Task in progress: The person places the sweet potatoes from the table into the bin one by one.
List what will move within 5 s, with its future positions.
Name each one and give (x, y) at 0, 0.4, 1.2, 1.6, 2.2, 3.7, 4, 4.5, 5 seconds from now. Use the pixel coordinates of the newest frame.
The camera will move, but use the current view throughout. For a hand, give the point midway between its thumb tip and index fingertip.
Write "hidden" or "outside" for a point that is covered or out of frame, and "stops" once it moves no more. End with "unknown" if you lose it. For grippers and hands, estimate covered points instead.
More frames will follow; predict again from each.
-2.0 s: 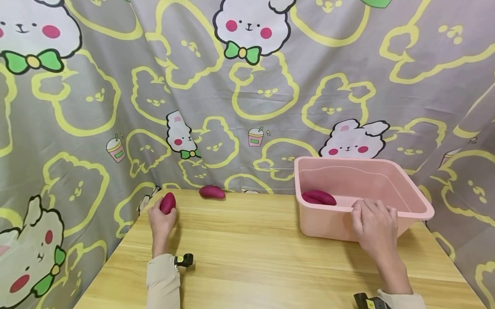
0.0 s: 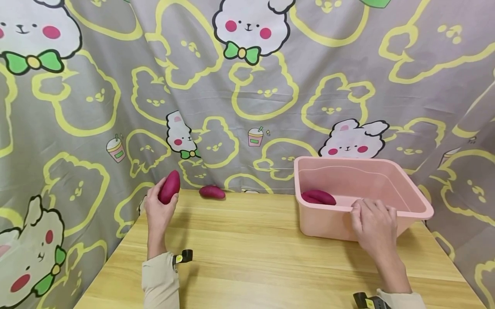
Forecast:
purple sweet potato: (169, 188) (173, 186) (182, 183) (188, 181) (195, 179) (215, 179) (220, 180) (227, 181) (235, 182)
left hand: (169, 187) (174, 185) (182, 183) (190, 182) (196, 181) (217, 182) (222, 183) (229, 185) (236, 185)

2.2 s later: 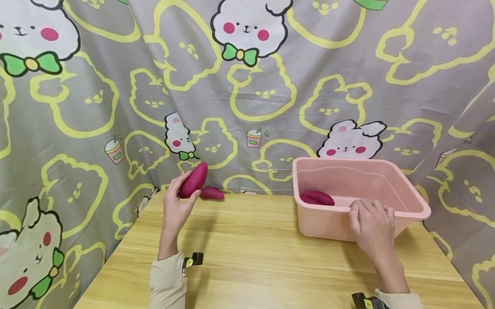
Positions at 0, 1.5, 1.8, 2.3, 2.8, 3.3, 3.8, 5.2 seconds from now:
purple sweet potato: (193, 180) (214, 180) (218, 181) (226, 182) (233, 183) (240, 184) (253, 182) (285, 181)
left hand: (195, 182) (216, 183) (220, 184) (228, 186) (235, 186) (242, 187) (254, 185) (287, 184)

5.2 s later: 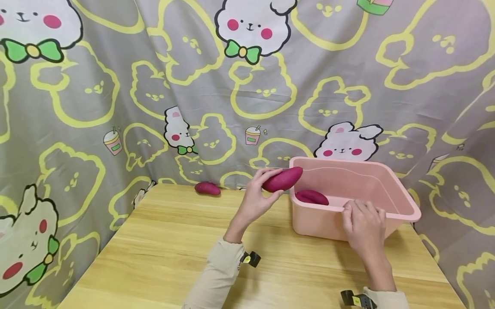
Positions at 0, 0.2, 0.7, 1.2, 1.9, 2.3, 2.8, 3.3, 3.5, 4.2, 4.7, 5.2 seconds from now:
purple sweet potato: (282, 179) (287, 179) (299, 181) (305, 185) (309, 190) (309, 191) hidden hidden hidden hidden hidden hidden
left hand: (284, 182) (289, 181) (299, 182) (304, 184) (313, 189) (315, 190) (318, 191) (302, 186) (293, 185) (271, 186) (252, 183) (235, 179)

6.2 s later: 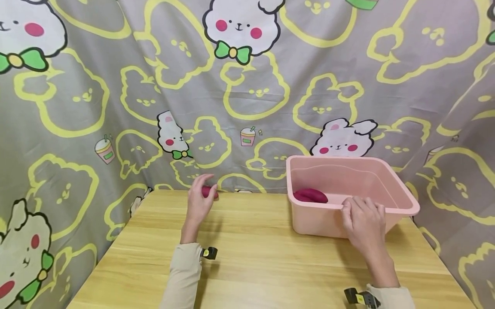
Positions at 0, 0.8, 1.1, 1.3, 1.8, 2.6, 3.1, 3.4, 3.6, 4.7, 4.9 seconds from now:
left hand: (214, 181) (210, 181) (208, 181) (206, 181) (205, 184) (209, 193) (205, 196) (205, 197) (206, 196) (201, 195) (201, 195)

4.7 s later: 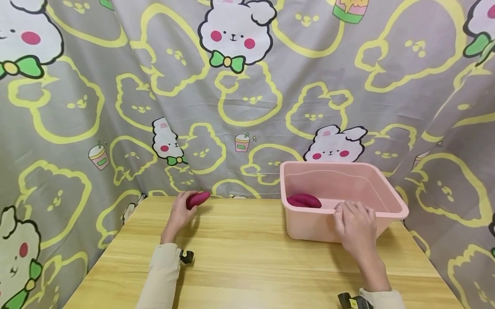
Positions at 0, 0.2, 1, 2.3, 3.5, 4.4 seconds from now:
purple sweet potato: (198, 199) (198, 199) (193, 195) (191, 189) (198, 186) (212, 185)
left hand: (195, 201) (195, 200) (192, 196) (190, 189) (198, 187) (212, 187)

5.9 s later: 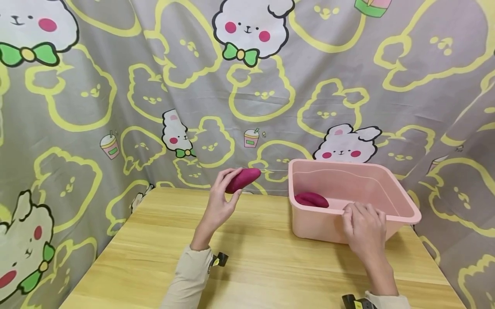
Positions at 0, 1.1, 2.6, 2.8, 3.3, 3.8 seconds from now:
purple sweet potato: (243, 179) (266, 181) (308, 187) (311, 187) (313, 188) (313, 193)
left hand: (242, 181) (265, 182) (306, 187) (309, 187) (312, 188) (312, 192)

